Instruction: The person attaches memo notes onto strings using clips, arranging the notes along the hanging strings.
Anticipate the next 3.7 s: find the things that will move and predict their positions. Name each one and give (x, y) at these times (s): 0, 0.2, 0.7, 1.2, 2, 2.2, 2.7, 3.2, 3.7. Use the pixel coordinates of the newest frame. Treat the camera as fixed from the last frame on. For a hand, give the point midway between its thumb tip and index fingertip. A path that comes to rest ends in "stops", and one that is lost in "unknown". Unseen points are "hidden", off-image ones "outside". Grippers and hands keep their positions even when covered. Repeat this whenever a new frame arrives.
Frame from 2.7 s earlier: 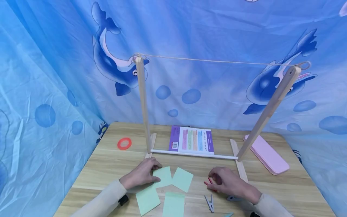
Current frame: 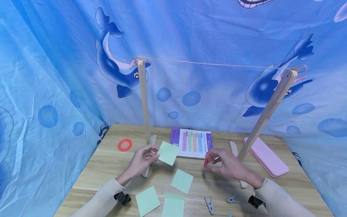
green memo note: (168, 153) (168, 145) (167, 122) (166, 102) (164, 84) (162, 78) (163, 76) stops
red clothespin: (207, 162) (203, 154) (195, 137) (188, 112) (177, 69) (172, 61) (166, 50) (162, 57) (161, 58)
left hand: (156, 154) (156, 147) (152, 127) (151, 110) (148, 90) (146, 86) (145, 82) stops
right hand: (204, 167) (201, 158) (193, 137) (186, 109) (175, 63) (170, 53) (163, 40) (158, 48) (156, 50)

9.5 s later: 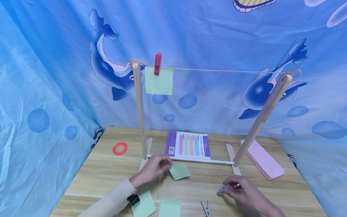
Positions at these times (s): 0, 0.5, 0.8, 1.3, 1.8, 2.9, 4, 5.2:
green memo note: (179, 172) (181, 158) (182, 149) (182, 137) (183, 126) (185, 94) (187, 84) (187, 85)
gray clothespin: (223, 190) (219, 180) (217, 173) (211, 160) (207, 136) (195, 85) (189, 67) (189, 69)
left hand: (168, 168) (168, 158) (169, 151) (169, 142) (169, 132) (172, 103) (173, 95) (172, 102)
right hand: (222, 191) (218, 181) (215, 173) (211, 159) (207, 134) (196, 78) (187, 56) (204, 64)

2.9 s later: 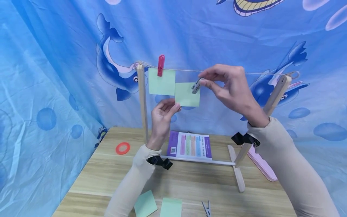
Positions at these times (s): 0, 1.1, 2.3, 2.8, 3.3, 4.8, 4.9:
green memo note: (187, 95) (189, 85) stops
gray clothespin: (197, 86) (191, 68) stops
left hand: (174, 103) (175, 95) (174, 102) (174, 122) (178, 148) (169, 198) (169, 200)
right hand: (197, 79) (189, 58) (205, 66) (212, 101) (209, 140) (207, 195) (207, 197)

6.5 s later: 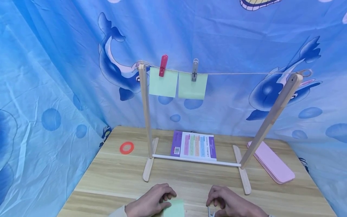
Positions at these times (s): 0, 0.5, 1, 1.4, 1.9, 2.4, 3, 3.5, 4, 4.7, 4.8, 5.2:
green memo note: (175, 209) (174, 209) (178, 207) (182, 202) (188, 190) (194, 162) (199, 143) (203, 130) (207, 114) (218, 96) (219, 95) (221, 89)
gray clothespin: (211, 212) (206, 209) (205, 206) (208, 199) (217, 180) (219, 158) (222, 144) (224, 125) (225, 105) (229, 70) (230, 67) (228, 67)
left hand: (171, 203) (168, 202) (169, 198) (171, 195) (175, 187) (179, 164) (184, 147) (189, 135) (194, 121) (203, 105) (204, 104) (206, 99)
right hand: (207, 215) (207, 209) (206, 208) (208, 198) (215, 181) (219, 159) (222, 144) (225, 123) (227, 101) (233, 64) (235, 59) (230, 57)

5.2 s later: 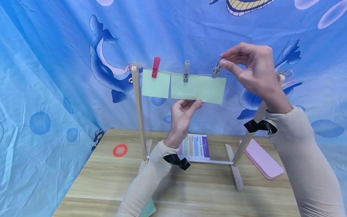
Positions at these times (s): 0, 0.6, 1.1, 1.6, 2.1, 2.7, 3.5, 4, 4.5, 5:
gray clothespin: (218, 68) (213, 74) stops
left hand: (198, 99) (197, 98) (197, 98) (195, 105) (189, 129) (176, 165) (155, 192) (149, 199) (147, 203) (147, 199)
right hand: (219, 59) (211, 64) (210, 65) (228, 74) (223, 115) (217, 150) (215, 187) (218, 207) outside outside

